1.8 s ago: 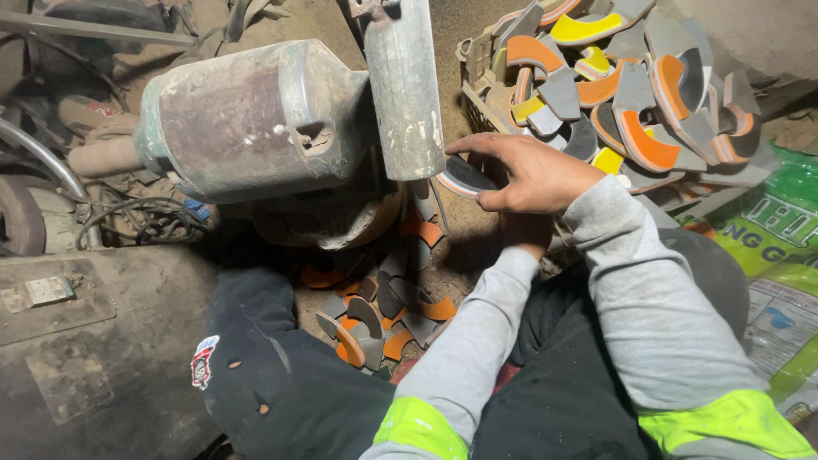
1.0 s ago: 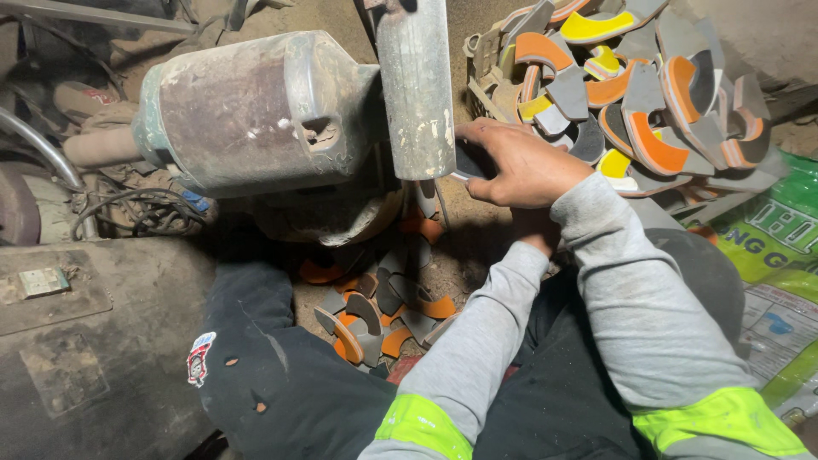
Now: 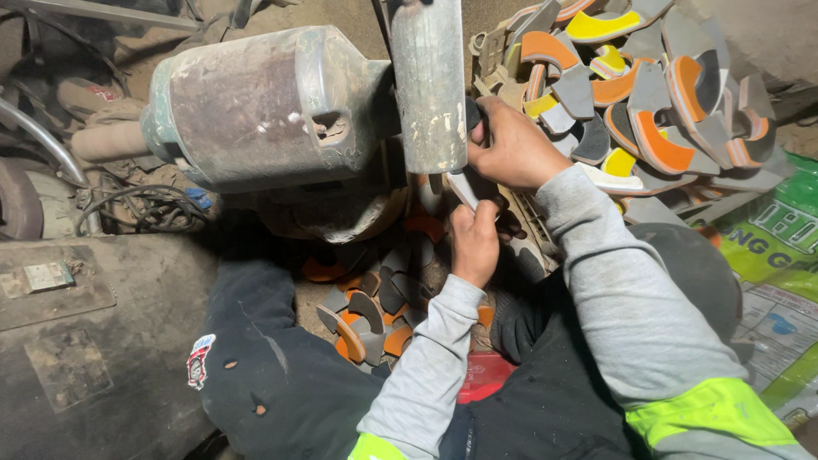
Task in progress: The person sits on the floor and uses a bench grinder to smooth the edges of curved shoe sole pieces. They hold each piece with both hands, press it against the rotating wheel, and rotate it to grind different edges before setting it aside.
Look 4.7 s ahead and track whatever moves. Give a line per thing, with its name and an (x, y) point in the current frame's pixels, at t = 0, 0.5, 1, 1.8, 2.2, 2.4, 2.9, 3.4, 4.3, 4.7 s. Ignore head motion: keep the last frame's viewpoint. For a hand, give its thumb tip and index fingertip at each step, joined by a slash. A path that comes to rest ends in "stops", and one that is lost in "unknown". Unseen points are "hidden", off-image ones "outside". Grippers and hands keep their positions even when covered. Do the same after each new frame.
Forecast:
curved black and gray layered sole piece: (468, 181) (469, 163) (484, 196) (468, 229) (461, 203) (451, 192) (449, 188) (445, 191) (434, 200) (429, 204)
left hand: (488, 204)/(501, 216) (479, 183)/(494, 190) (481, 257)/(465, 219) (462, 257)/(457, 238) (445, 232)/(436, 220) (437, 224)/(434, 210) (441, 217)/(436, 207) (442, 214)/(435, 204) (416, 218)/(408, 225) (396, 221)/(404, 221)
right hand: (461, 146)/(476, 123) (459, 124)/(487, 118) (497, 183)/(484, 157) (502, 217)/(480, 196) (486, 189)/(478, 151) (474, 182)/(475, 134) (466, 169)/(474, 113) (465, 167)/(475, 112) (455, 173)/(467, 126) (451, 179)/(466, 137)

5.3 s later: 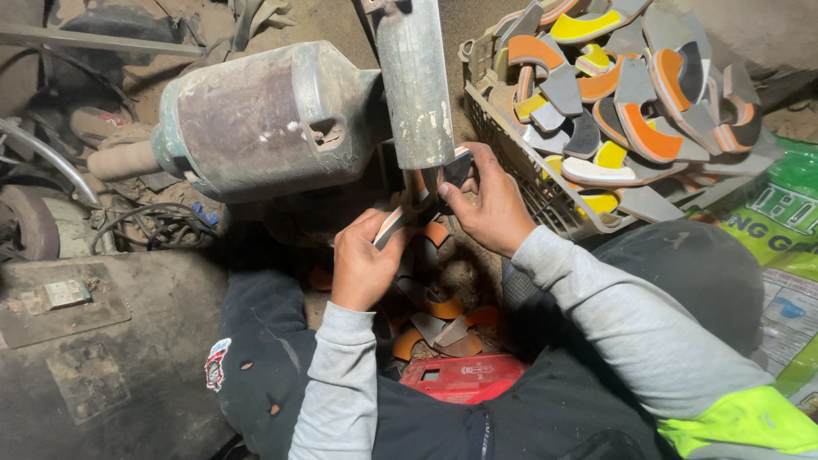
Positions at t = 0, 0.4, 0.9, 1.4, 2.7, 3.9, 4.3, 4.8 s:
curved black and gray layered sole piece: (424, 211) (422, 212) (422, 216) (428, 212) (443, 194) (430, 213) (454, 208) (443, 203)
left hand: (399, 226)/(400, 222) (401, 231)/(400, 221) (400, 235)/(396, 228) (403, 241)/(402, 227) (407, 207)/(410, 193) (395, 233)/(388, 220) (414, 219)/(423, 203) (409, 212)/(420, 199)
right hand: (444, 188)/(458, 149) (442, 194)/(454, 159) (441, 199)/(452, 170) (454, 204)/(456, 177) (470, 159)/(473, 146) (473, 197)/(466, 182) (475, 152)/(480, 149) (462, 137)/(471, 137)

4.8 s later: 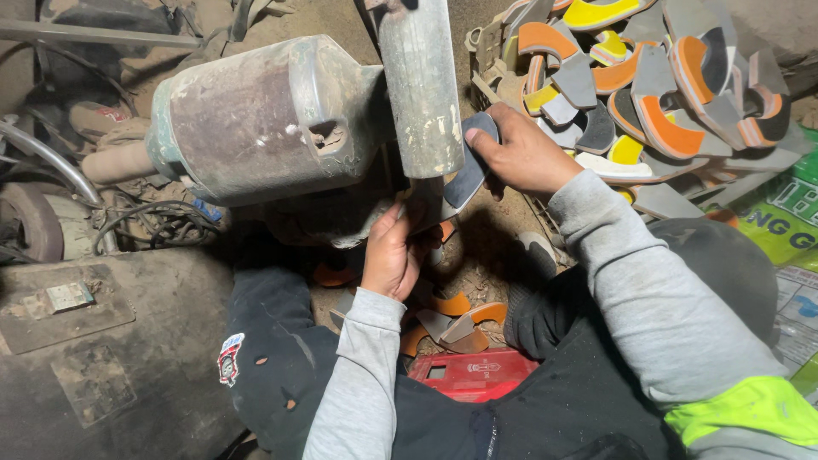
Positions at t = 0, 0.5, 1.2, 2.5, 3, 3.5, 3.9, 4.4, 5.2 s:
curved black and gray layered sole piece: (449, 201) (446, 200) (435, 208) (449, 198) (432, 208) (426, 216) (411, 232) (452, 201) (433, 207)
left hand: (413, 209)/(424, 195) (413, 207)/(422, 194) (393, 210)/(404, 208) (415, 212)/(437, 205) (397, 214)/(410, 209) (386, 220)/(397, 216) (375, 232)/(378, 222) (416, 219)/(431, 204) (395, 217)/(407, 209)
right hand: (468, 132)/(478, 131) (468, 132)/(481, 130) (453, 147)/(474, 154) (482, 127)/(496, 135) (473, 153)/(487, 158) (464, 174)/(479, 180) (462, 228)/(461, 220) (483, 139)/(492, 137) (466, 158)/(477, 159)

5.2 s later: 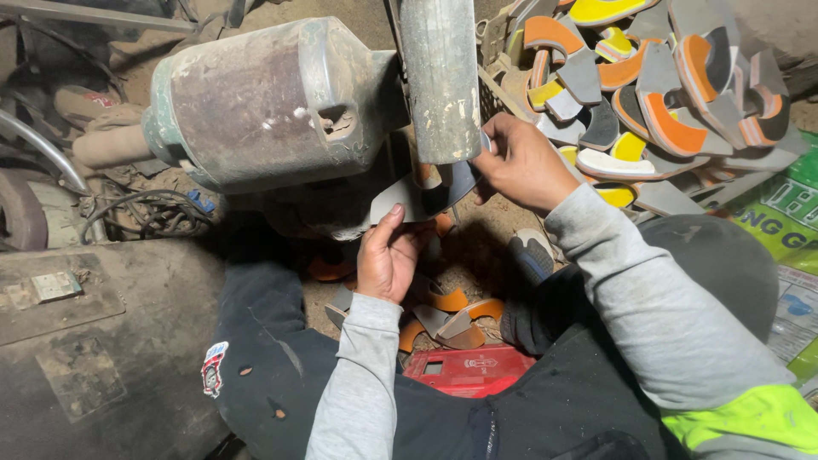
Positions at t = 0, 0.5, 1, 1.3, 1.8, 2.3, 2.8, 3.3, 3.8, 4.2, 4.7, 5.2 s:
curved black and gray layered sole piece: (433, 201) (426, 214) (428, 211) (456, 195) (450, 193) (434, 205) (422, 216) (432, 209) (453, 189) (433, 201) (427, 210) (415, 225)
left hand: (395, 210)/(407, 202) (381, 213)/(393, 206) (398, 216)/(398, 196) (420, 209)/(435, 192) (412, 206)/(428, 192) (396, 211)/(407, 207) (378, 206)/(389, 204) (399, 210)/(403, 194) (419, 204)/(439, 191) (399, 209)/(415, 207) (385, 210)/(397, 206) (375, 218)/(378, 207)
right hand: (468, 151)/(479, 152) (464, 184)/(471, 183) (480, 180)/(480, 175) (490, 131)/(495, 138) (481, 131)/(489, 136) (470, 161)/(478, 164) (463, 202)/(474, 201) (483, 176)/(491, 182) (487, 125)/(496, 129) (473, 153)/(481, 155) (464, 180)/(474, 178) (468, 219)/(475, 218)

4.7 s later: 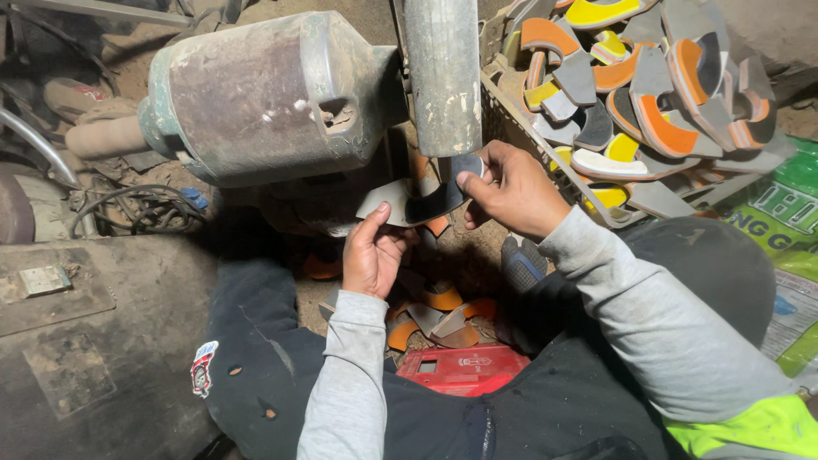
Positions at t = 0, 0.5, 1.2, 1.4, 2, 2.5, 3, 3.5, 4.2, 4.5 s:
curved black and gray layered sole piece: (423, 208) (412, 223) (429, 202) (423, 209) (421, 230) (431, 208) (427, 207) (414, 230) (429, 203) (430, 210)
left hand: (381, 208)/(393, 204) (371, 216)/(374, 204) (390, 206)/(401, 200) (386, 211)/(400, 205) (392, 227)/(396, 214) (398, 213)/(411, 207) (391, 208)/(399, 202) (381, 224)/(385, 209) (394, 206)/(405, 201) (393, 211)/(403, 207)
right hand: (461, 179)/(470, 177) (464, 218)/(471, 216) (466, 165)/(473, 169) (462, 177)/(470, 179) (475, 212)/(478, 213) (476, 163)/(493, 176) (466, 165)/(479, 175) (471, 214)/(476, 217) (467, 162)/(475, 163) (465, 173)/(476, 173)

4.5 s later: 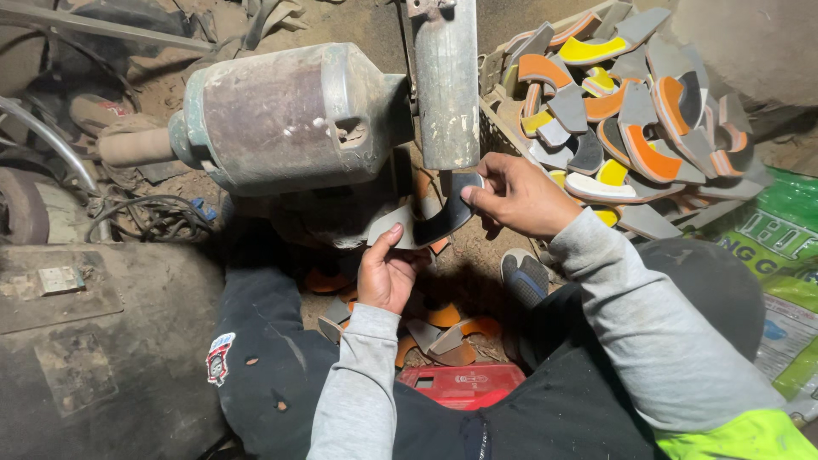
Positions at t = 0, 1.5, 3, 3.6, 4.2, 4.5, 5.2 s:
curved black and gray layered sole piece: (431, 229) (451, 208) (423, 236) (456, 206) (438, 218) (433, 220) (422, 226)
left hand: (395, 229)/(405, 226) (418, 222)/(433, 211) (389, 231)/(401, 221) (421, 223)/(441, 211) (407, 226)/(417, 215) (399, 227)/(411, 218) (384, 221)/(394, 222)
right hand: (465, 195)/(474, 196) (485, 148)/(489, 144) (472, 208)/(483, 204) (488, 146)/(496, 155) (475, 167)/(482, 171) (470, 178)/(481, 179) (462, 204)/(474, 202)

